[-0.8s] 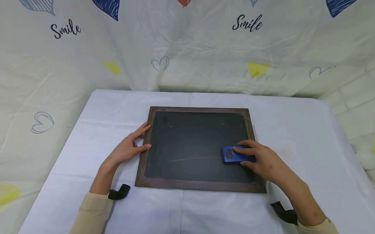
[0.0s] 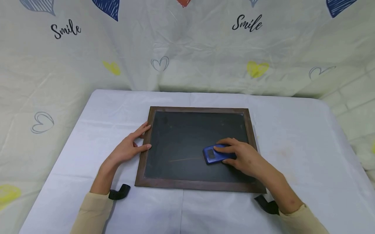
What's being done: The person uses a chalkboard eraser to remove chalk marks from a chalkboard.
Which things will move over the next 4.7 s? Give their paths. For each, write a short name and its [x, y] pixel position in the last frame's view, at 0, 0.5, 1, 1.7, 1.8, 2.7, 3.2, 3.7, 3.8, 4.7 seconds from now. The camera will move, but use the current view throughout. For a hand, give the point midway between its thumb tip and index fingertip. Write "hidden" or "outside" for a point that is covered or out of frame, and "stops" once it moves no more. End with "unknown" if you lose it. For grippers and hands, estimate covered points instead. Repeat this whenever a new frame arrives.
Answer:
blue chalkboard eraser: [217, 153] [202, 154] [185, 156] [167, 161] [166, 163] [169, 156] [192, 141] [217, 129] [222, 128] [253, 122]
right hand: [224, 155] [209, 155] [191, 157] [173, 162] [172, 163] [175, 157] [198, 143] [223, 131] [228, 129] [258, 123]

